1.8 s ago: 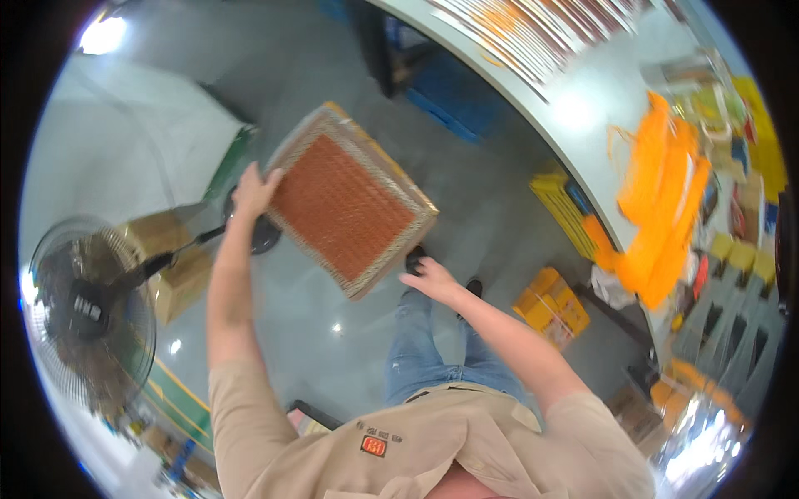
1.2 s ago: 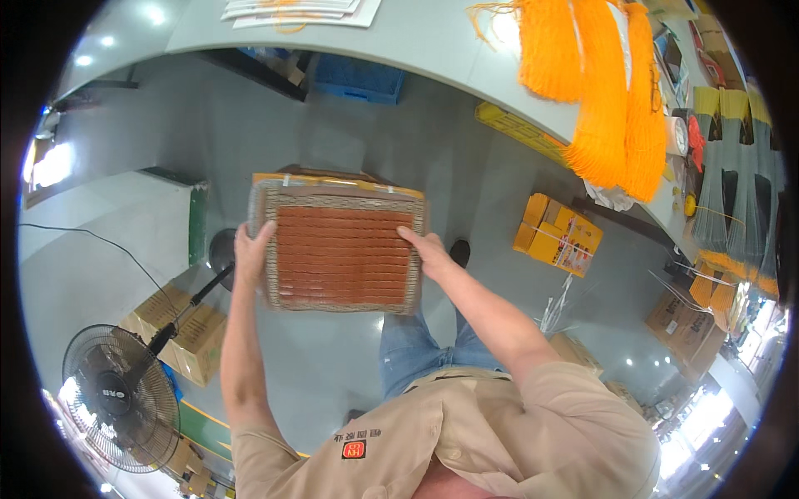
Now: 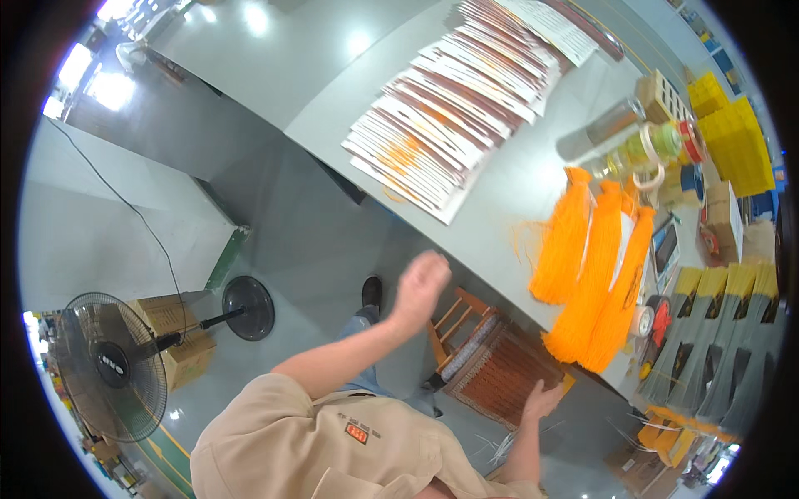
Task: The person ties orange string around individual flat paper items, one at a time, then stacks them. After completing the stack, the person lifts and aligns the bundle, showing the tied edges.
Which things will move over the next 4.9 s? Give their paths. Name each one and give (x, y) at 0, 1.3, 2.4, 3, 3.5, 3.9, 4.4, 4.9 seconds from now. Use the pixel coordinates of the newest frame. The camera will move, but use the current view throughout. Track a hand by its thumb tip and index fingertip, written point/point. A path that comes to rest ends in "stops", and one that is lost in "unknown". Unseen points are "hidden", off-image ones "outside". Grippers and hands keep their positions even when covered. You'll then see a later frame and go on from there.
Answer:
stack of red and yellow printed cards with orange strings: (449, 110) (494, 60) (434, 42) (367, 42) (369, 68) (393, 81) (314, 73) (330, 71)
left hand: (443, 270)/(440, 261) (434, 77)/(455, 88) (422, 12)/(427, 57) (435, 31)/(446, 25) (453, 97)/(421, 31) (429, 85)/(418, 57) (329, 99)/(333, 74) (317, 130)/(347, 80)
right hand: (538, 381)/(559, 383) (563, 30)/(564, 27) (472, 100)/(481, 110) (434, 41)/outside (437, 45)/(437, 17) (470, 78)/(454, 37) (414, 110)/(411, 70) (385, 152)/(405, 93)

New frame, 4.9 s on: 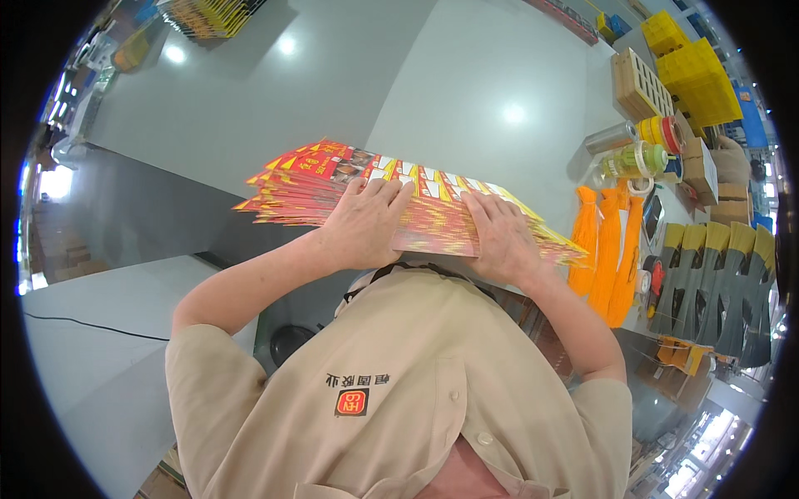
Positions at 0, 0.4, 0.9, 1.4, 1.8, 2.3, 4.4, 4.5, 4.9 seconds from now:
stack of red and yellow printed cards with orange strings: (418, 210) (420, 194) (418, 208) (405, 217) (385, 218) (417, 228) (379, 186) (376, 187) (405, 189)
left hand: (397, 246)/(407, 186) (393, 206)/(404, 168) (396, 227)/(405, 179) (401, 239)/(415, 188) (196, 104)/(232, 99) (289, 120)/(320, 130) (235, 145)/(246, 140) (233, 148)/(244, 142) (293, 239)/(296, 238)
right hand: (464, 251)/(469, 193) (471, 219)/(475, 175) (459, 235)/(473, 185) (456, 250)/(472, 200) (447, 263)/(467, 200) (592, 222)/(548, 197) (435, 240)/(442, 184) (426, 235)/(431, 180) (432, 202)/(430, 166)

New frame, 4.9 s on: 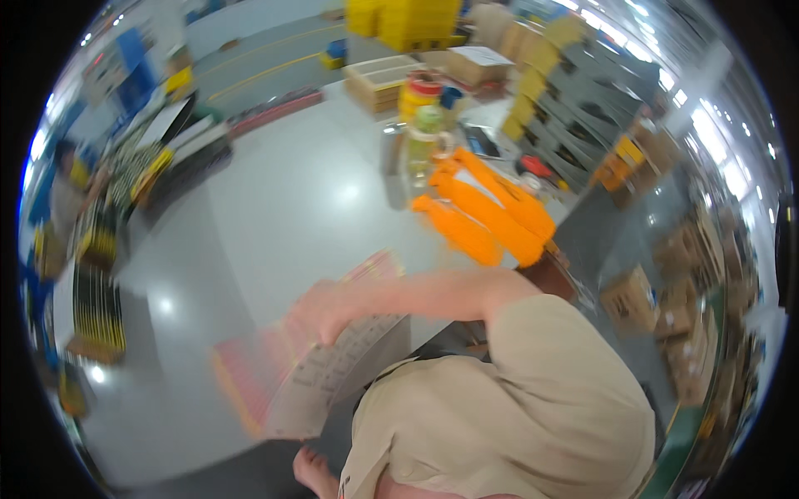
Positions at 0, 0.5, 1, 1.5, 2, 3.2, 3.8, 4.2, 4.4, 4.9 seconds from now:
stack of red and yellow printed cards with orange strings: (312, 352) (324, 353) (303, 292) (336, 252) (385, 299) (359, 299) (384, 306) (371, 315) (368, 326) (364, 331)
left hand: (303, 443)/(305, 440) (310, 346)/(313, 325) (268, 301)/(288, 273) (344, 333)/(318, 311) (362, 379)/(337, 351) (267, 312)/(285, 283) (281, 326)/(292, 299) (285, 334)/(293, 309) (290, 342)/(295, 318) (302, 357)/(302, 334)
right hand: (334, 342)/(310, 323) (373, 373)/(348, 347) (360, 254)/(344, 251) (396, 275)/(386, 250) (438, 314)/(423, 289) (371, 339)/(283, 251) (420, 161)/(378, 133) (398, 244)/(371, 239) (405, 250)/(380, 243) (408, 278)/(387, 270)

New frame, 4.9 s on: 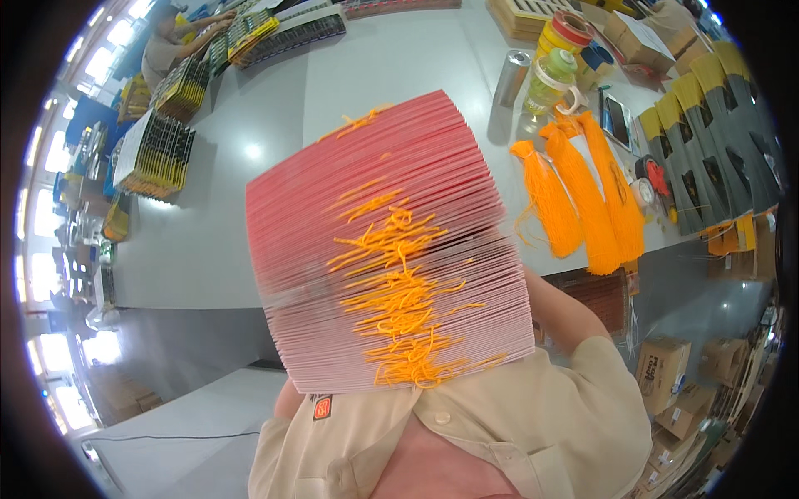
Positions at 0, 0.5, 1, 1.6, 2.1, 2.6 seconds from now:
stack of red and yellow printed cards with orange strings: (390, 252) (383, 262) (367, 256) (394, 261) (621, 371) (693, 366)
left hand: (314, 252)/(327, 229) (314, 266)/(322, 243) (317, 283)/(320, 260) (361, 293)/(371, 266) (551, 398)/(569, 379) (675, 377)/(684, 355)
right hand: (463, 220)/(448, 201) (452, 275)/(441, 222) (439, 267)/(440, 228) (447, 321)/(468, 282) (576, 439)/(605, 416) (653, 409)/(664, 398)

